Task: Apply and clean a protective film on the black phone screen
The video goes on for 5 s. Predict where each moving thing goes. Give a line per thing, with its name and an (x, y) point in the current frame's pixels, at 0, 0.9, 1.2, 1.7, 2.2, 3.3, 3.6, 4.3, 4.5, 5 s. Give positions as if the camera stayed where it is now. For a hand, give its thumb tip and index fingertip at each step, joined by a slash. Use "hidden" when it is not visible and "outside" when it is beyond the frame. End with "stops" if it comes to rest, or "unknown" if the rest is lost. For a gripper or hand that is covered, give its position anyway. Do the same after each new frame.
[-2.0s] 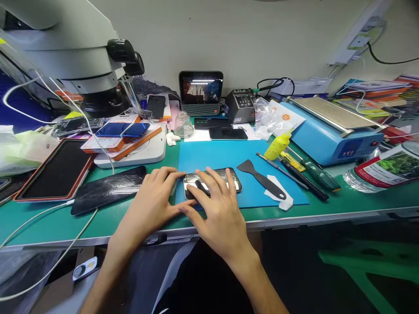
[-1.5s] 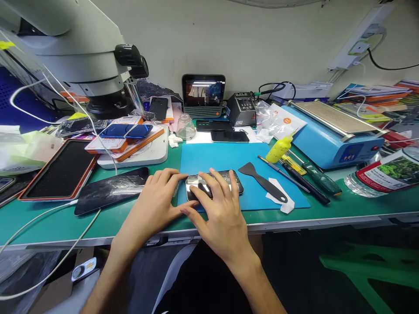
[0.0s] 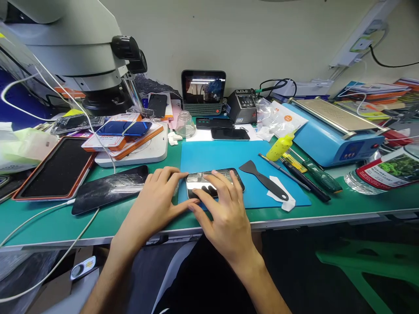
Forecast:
right hand: (190, 200)/(193, 189) (190, 204)/(198, 185) (194, 206)/(199, 190) (200, 204)/(202, 189) (203, 201)/(204, 185) (198, 201)/(208, 179) (206, 206)/(213, 183) (225, 190)/(227, 174) (230, 200)/(231, 182) (238, 207)/(240, 185)

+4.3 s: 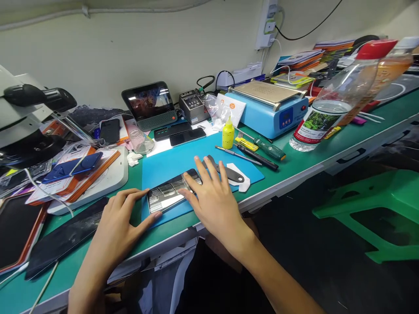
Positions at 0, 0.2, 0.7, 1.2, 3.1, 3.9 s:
left hand: (157, 210)/(148, 191) (158, 209)/(148, 191) (158, 210)/(149, 190) (158, 209)/(150, 187) (154, 214)/(140, 184) (155, 211)/(138, 181)
right hand: (181, 191)/(184, 174) (185, 199)/(188, 181) (194, 203)/(196, 181) (196, 201)/(194, 185) (201, 201)/(200, 181) (171, 207)/(168, 180)

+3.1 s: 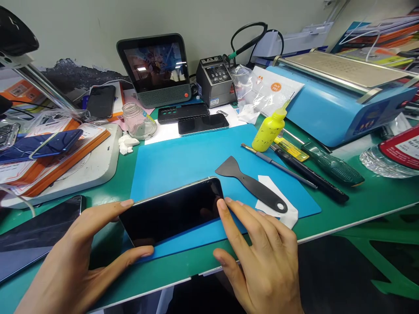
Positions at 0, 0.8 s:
right hand: (217, 244)/(217, 204) (167, 247)/(166, 201)

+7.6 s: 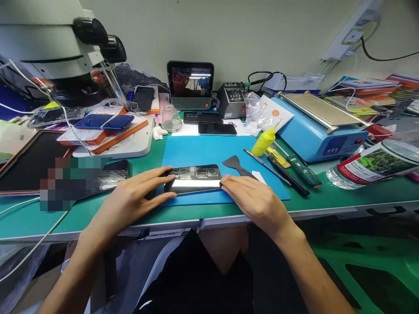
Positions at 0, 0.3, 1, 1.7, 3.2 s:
right hand: (227, 187)/(221, 183) (229, 187)/(220, 185) (229, 186)/(218, 185) (227, 187)/(217, 183) (218, 183)/(213, 159)

